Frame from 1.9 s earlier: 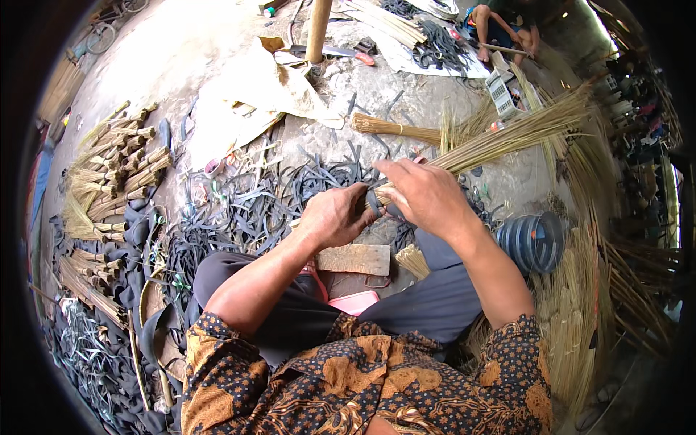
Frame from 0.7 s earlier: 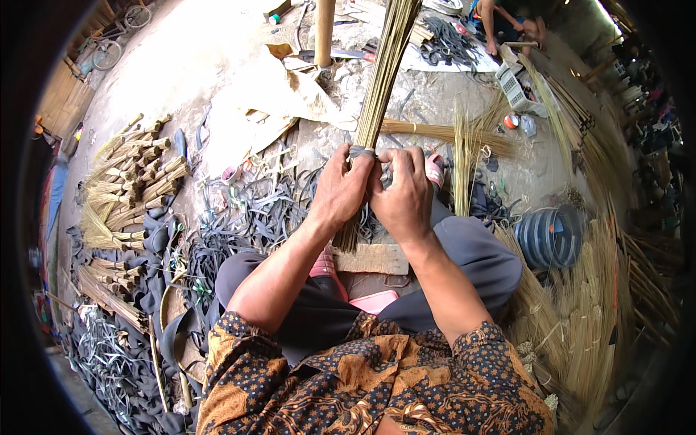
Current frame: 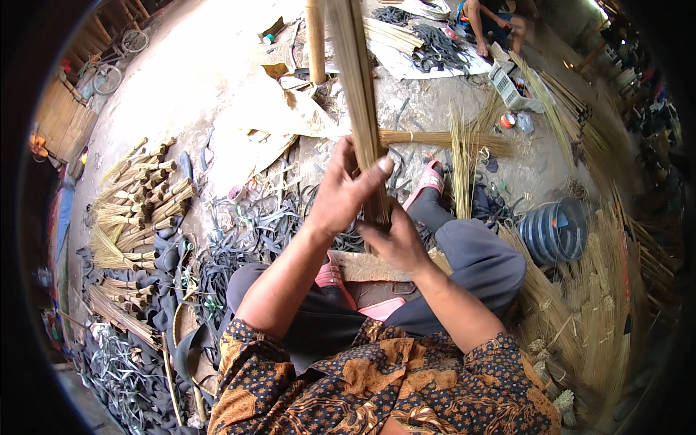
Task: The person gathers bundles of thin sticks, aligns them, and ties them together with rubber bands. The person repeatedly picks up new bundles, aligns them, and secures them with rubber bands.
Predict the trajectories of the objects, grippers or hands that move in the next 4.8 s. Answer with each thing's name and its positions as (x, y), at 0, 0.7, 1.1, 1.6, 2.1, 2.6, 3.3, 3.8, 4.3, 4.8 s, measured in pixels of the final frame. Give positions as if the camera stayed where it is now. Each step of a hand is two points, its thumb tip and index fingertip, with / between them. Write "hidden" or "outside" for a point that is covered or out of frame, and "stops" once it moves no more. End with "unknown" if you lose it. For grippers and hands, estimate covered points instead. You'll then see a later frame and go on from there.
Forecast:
bundle of thin tan sticks: (359, 98) (293, 129) (293, 166) (306, 178) (126, 153) hidden hidden hidden hidden hidden
dark rubber strip: (366, 198) (373, 239) hidden hidden hidden hidden hidden hidden hidden hidden
bundle of thin straw-colored sticks: hidden hidden hidden hidden hidden hidden (571, 423) (571, 423) (574, 423) (595, 251)
left hand: (388, 160)/(374, 141) (352, 161)/(343, 182) (363, 228)/(358, 241) (365, 253)/(358, 250) (142, 163)/(139, 180) (229, 201)/(229, 205) (327, 161)/(325, 161) (323, 163)/(323, 166) (330, 158)/(325, 160) (528, 200)/(518, 177)
right hand: (357, 228)/(363, 211) (401, 253)/(405, 229) (413, 248)/(411, 239) (410, 259)/(411, 254) (418, 257)/(418, 252) (507, 208)/(502, 198) (587, 347)/(589, 346) (545, 418)/(538, 429) (566, 415)/(562, 416) (527, 294)/(535, 282)

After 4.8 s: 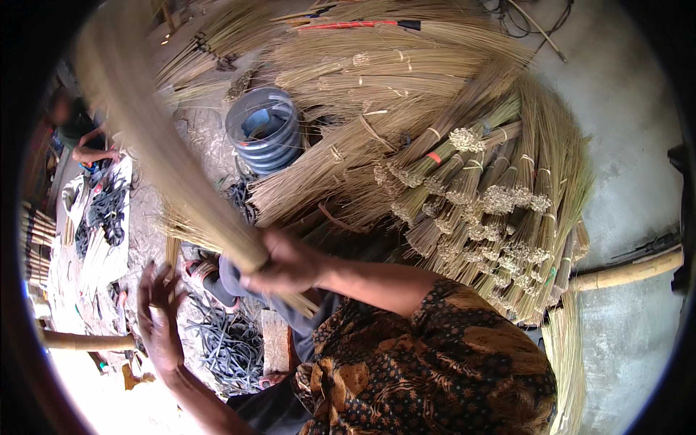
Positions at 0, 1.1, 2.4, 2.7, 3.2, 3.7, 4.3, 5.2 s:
bundle of thin straw-colored sticks: (190, 190) (153, 208) (210, 327) (218, 326) (218, 333) (219, 332) (214, 335) (158, 321)
loose bunch of thin sticks: hidden hidden hidden hidden (233, 305) (235, 300) (176, 213) (197, 238)
left hand: (148, 305)/(150, 266) (226, 304)/(208, 296) (263, 322)/(272, 324) (261, 327)/(264, 323) (264, 330)/(267, 325) (267, 332)/(272, 330) (262, 331)/(269, 344) (223, 337)/(230, 343)
right hand: (247, 284)/(238, 265) (152, 270)/(152, 253) (253, 331)/(269, 330) (253, 324)/(263, 322) (256, 330)/(259, 324) (258, 325)/(263, 320) (175, 253)/(183, 248) (150, 260)/(154, 249)

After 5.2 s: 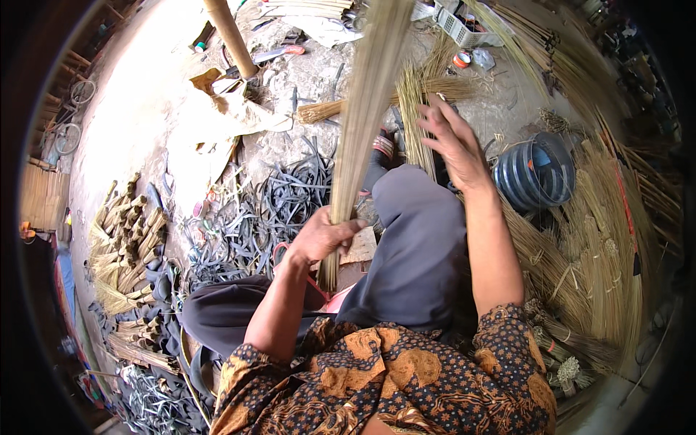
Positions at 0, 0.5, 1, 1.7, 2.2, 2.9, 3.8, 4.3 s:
bundle of thin straw-colored sticks: (357, 136) (305, 149) (287, 158) (363, 110) (301, 92) (233, 114) (297, 97) (313, 106)
dark rubber strip: hidden hidden hidden hidden hidden (332, 193) (272, 188) (274, 162)
left hand: (364, 224)/(355, 230) (322, 223)/(321, 213) (324, 233)/(320, 222) (351, 224)/(339, 221) (284, 175)/(278, 167) (225, 171)/(218, 171) (260, 173)/(251, 172) (272, 178)/(251, 156)
right hand: (435, 113)/(425, 102) (270, 212)/(270, 201) (281, 228)/(280, 224) (316, 168)/(311, 165) (322, 102)/(282, 105) (331, 197)/(335, 192) (284, 194)/(278, 191) (283, 184)/(289, 198)

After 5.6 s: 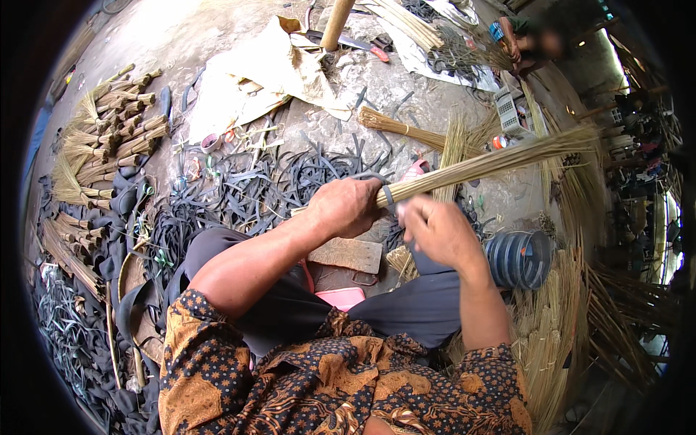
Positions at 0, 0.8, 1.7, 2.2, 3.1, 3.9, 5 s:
bundle of thin straw-colored sticks: (457, 172) (430, 139) (461, 167) (440, 150) (463, 150) (493, 176) (446, 131)
dark rubber strip: (388, 197) (367, 180) (382, 180) (371, 178) (396, 191) (405, 219) (404, 171)
left hand: (382, 212)/(372, 195) (363, 184)/(352, 171) (371, 204)/(368, 187) (360, 184)/(356, 170) (399, 215)/(386, 198) (416, 214)/(412, 240) (411, 180)/(398, 183)
right hand: (403, 215)/(403, 216) (383, 226)/(380, 236) (391, 171)/(386, 188) (378, 193)/(370, 194) (405, 201)/(395, 187) (421, 216)/(415, 208) (417, 183)/(419, 188)

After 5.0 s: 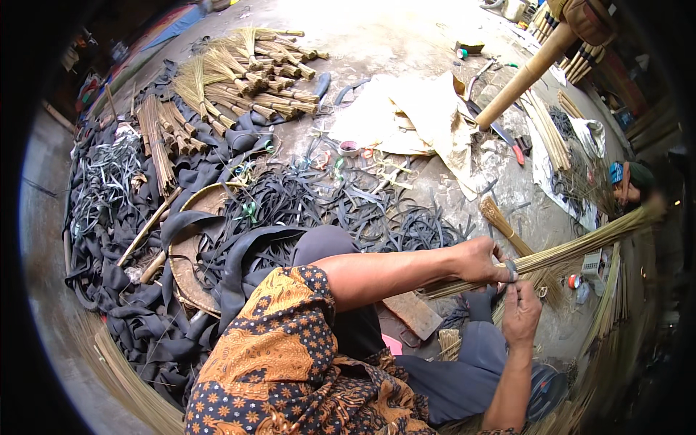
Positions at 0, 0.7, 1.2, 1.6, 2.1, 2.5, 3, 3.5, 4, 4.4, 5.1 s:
bundle of thin straw-colored sticks: (555, 256) (552, 201) (559, 216) (521, 216) (492, 188) (456, 186) (451, 175) (314, 3) hidden hidden hidden
loose bunch of thin sticks: (527, 294) (527, 294) (527, 294) (527, 294) (527, 294) (527, 294) (527, 294) (527, 294) (527, 294) (527, 294) (516, 312)
dark rubber strip: (511, 271) (509, 236) (512, 248) (482, 297) (453, 303) (447, 295) (441, 288) hidden hidden hidden hidden
left hand: (514, 280)/(500, 278) (508, 241)/(499, 236) (523, 265)/(521, 244) (539, 258)/(521, 259) (488, 257)/(472, 261) (441, 269)/(424, 280) (467, 267)/(462, 253) outside/(325, 12) (361, 121)/(358, 126) (328, 140)/(324, 143) (345, 149)/(340, 151)
right hand: (516, 285)/(514, 290) (508, 253)/(518, 252) (504, 274)/(522, 257) (445, 315)/(447, 318) (467, 312)/(468, 299) (449, 316)/(451, 309) (422, 316)/(435, 306) (447, 321)/(461, 303) (542, 351)/(544, 343) (483, 327)/(493, 344) (481, 321)/(483, 325)

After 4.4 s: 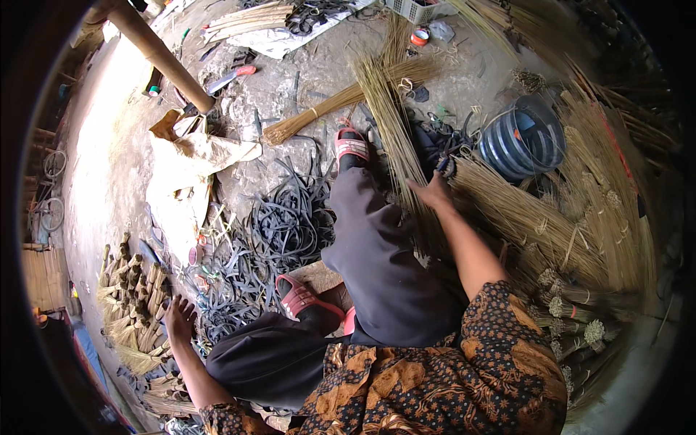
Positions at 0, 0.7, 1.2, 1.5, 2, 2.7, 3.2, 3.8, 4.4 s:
loose bunch of thin sticks: (400, 152) (400, 145) (405, 147) (408, 150) (446, 173) (446, 173) (446, 173) hidden hidden
bundle of greenish sticks: hidden hidden hidden hidden hidden (612, 333) (608, 331) (403, 78) (419, 124)
left hand: (173, 297)/(178, 294) (179, 288)/(184, 287) (181, 284)/(187, 282) (181, 281)/(188, 279) (205, 246)/(208, 247) (213, 229)/(219, 227) (216, 223)/(220, 219) (462, 181)/(444, 149) (392, 261)/(338, 145)
right hand: (406, 183)/(438, 170) (402, 178)/(409, 175) (425, 193)/(427, 188) (419, 195)/(436, 180) (513, 203)/(513, 189) (606, 316)/(597, 326) (602, 312)/(598, 305) (391, 292)/(394, 269) (356, 188)/(360, 164)

